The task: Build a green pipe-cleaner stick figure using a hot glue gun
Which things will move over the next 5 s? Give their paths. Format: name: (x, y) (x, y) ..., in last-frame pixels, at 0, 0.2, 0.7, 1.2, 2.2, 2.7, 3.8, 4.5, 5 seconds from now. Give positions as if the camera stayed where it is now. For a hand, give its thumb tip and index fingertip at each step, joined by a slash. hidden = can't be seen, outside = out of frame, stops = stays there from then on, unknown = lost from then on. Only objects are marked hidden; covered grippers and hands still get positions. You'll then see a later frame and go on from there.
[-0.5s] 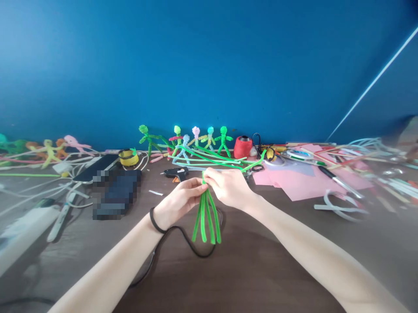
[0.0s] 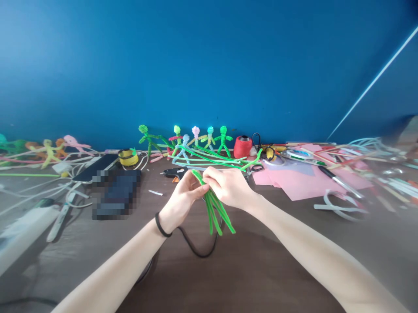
green pipe-cleaner bundle: (207, 190) (205, 189) (203, 186) (202, 181) (199, 176) (199, 177) (198, 186) (208, 189) (203, 185)
left hand: (210, 186)/(205, 179) (208, 187)/(201, 181) (203, 185)/(202, 179) (198, 185)/(206, 188) (211, 184)/(206, 170) (205, 184)/(200, 177) (203, 181)/(208, 193) (211, 185)/(206, 185) (208, 182)/(205, 181)

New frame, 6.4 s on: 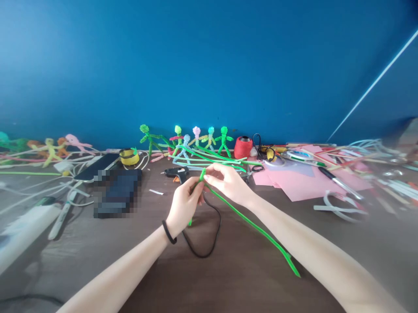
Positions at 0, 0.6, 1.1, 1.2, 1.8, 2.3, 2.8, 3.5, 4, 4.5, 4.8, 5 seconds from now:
green pipe-cleaner bundle: (202, 182) (204, 184) (206, 185) (205, 183) (202, 185) (202, 187) (203, 186) (202, 194) (205, 190) stops
left hand: (205, 182)/(207, 186) (204, 187)/(207, 190) (206, 187)/(209, 192) (206, 185)/(209, 189) (199, 179)/(201, 182) (197, 180)/(200, 184) (197, 181)/(199, 185) (195, 185)/(194, 192) (194, 184)/(197, 186) (198, 185)/(200, 188) (198, 187)/(198, 190) (196, 188)/(198, 190)
right hand: (206, 177)/(204, 178) (209, 180)/(207, 181) (211, 180)/(208, 183) (209, 179)/(206, 181) (208, 175)/(208, 180) (207, 178)/(208, 184) (208, 179)/(210, 185) (205, 182)/(208, 187) (208, 183)/(211, 188) (208, 181)/(213, 187) (208, 184)/(213, 189) (208, 185)/(213, 189)

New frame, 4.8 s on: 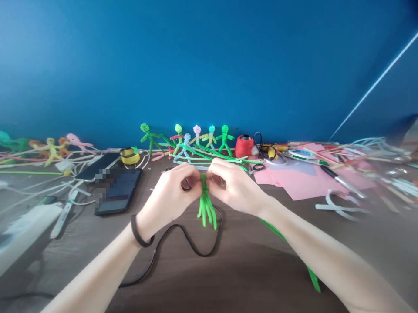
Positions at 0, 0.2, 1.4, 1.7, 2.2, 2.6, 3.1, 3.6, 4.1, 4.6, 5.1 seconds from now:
green pipe-cleaner bundle: (204, 190) (205, 190) (200, 190) (203, 189) (203, 187) (207, 186) (209, 188) (210, 187) (207, 183) (204, 179) (203, 178)
left hand: (198, 185)/(199, 189) (197, 187)/(198, 189) (193, 189)/(201, 189) (197, 186)/(201, 184) (198, 184)/(199, 184) (204, 185)/(207, 183) (206, 184)/(207, 184) (203, 177)/(205, 184) (200, 171)/(200, 178) stops
right hand: (209, 182)/(214, 187) (209, 183)/(214, 188) (209, 187)/(211, 191) (209, 181)/(213, 186) (208, 182)/(209, 185) (211, 182)/(209, 184) (211, 183)/(209, 184) (208, 179)/(211, 184) (211, 178)/(208, 178) (202, 179)/(205, 178) (201, 180)/(204, 178)

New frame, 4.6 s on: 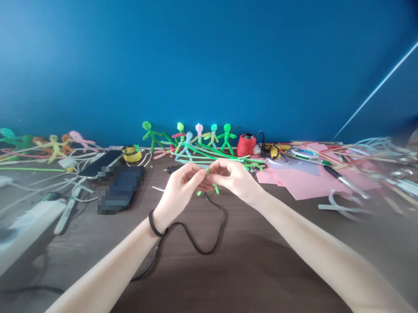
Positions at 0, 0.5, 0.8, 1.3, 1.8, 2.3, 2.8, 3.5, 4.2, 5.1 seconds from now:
green pipe-cleaner bundle: (208, 177) (207, 176) (209, 181) (212, 182) (210, 175) (211, 178) (210, 180) (214, 188) (213, 183) (210, 184)
left hand: (207, 171)/(205, 178) (206, 171)/(204, 177) (208, 173)/(204, 178) (209, 173)/(205, 178) (209, 173)/(207, 177) (210, 180)/(210, 180) (215, 187)/(212, 182) (216, 190)/(209, 186) (210, 179)/(205, 178) (207, 176)/(206, 179)
right hand: (205, 177)/(208, 176) (205, 178)/(207, 176) (205, 174)/(209, 177) (207, 174)/(209, 177) (212, 173)/(210, 171) (216, 182)/(215, 182) (213, 182)/(216, 184) (213, 184)/(216, 186) (210, 175)/(215, 178) (210, 175)/(213, 178)

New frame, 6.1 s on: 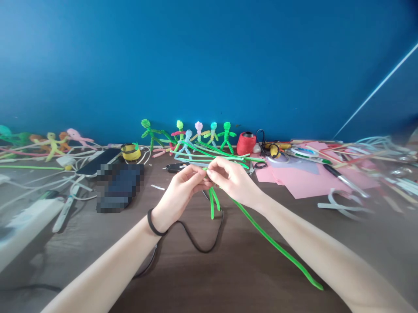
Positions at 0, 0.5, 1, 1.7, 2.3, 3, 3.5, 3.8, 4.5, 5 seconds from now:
left hand: (206, 172)/(204, 177) (205, 173)/(204, 177) (208, 177)/(208, 179) (210, 178)/(210, 184) (204, 171)/(202, 176) (206, 173)/(206, 178) (209, 178)/(208, 183) (207, 177)/(207, 181) (206, 177)/(205, 186) (205, 175)/(206, 183)
right hand: (209, 173)/(210, 178) (213, 166)/(210, 169) (212, 178)/(214, 176) (210, 177)/(214, 185) (211, 172)/(213, 171) (210, 177)/(213, 176) (206, 182)/(210, 174) (204, 179)/(209, 172) (204, 182)/(210, 184) (206, 177)/(210, 181)

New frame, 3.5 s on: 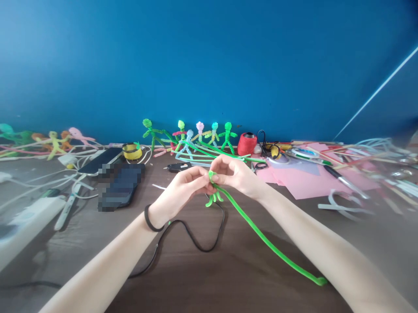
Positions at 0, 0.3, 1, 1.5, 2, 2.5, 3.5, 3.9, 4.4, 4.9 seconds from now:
right hand: (209, 182)/(213, 174) (207, 179)/(212, 172) (206, 182)/(213, 183) (209, 176)/(212, 181) (209, 178)/(212, 184) (212, 168)/(215, 176) (212, 176)/(213, 181) (212, 176)/(213, 182) (213, 172)/(212, 177) (211, 176)/(214, 175)

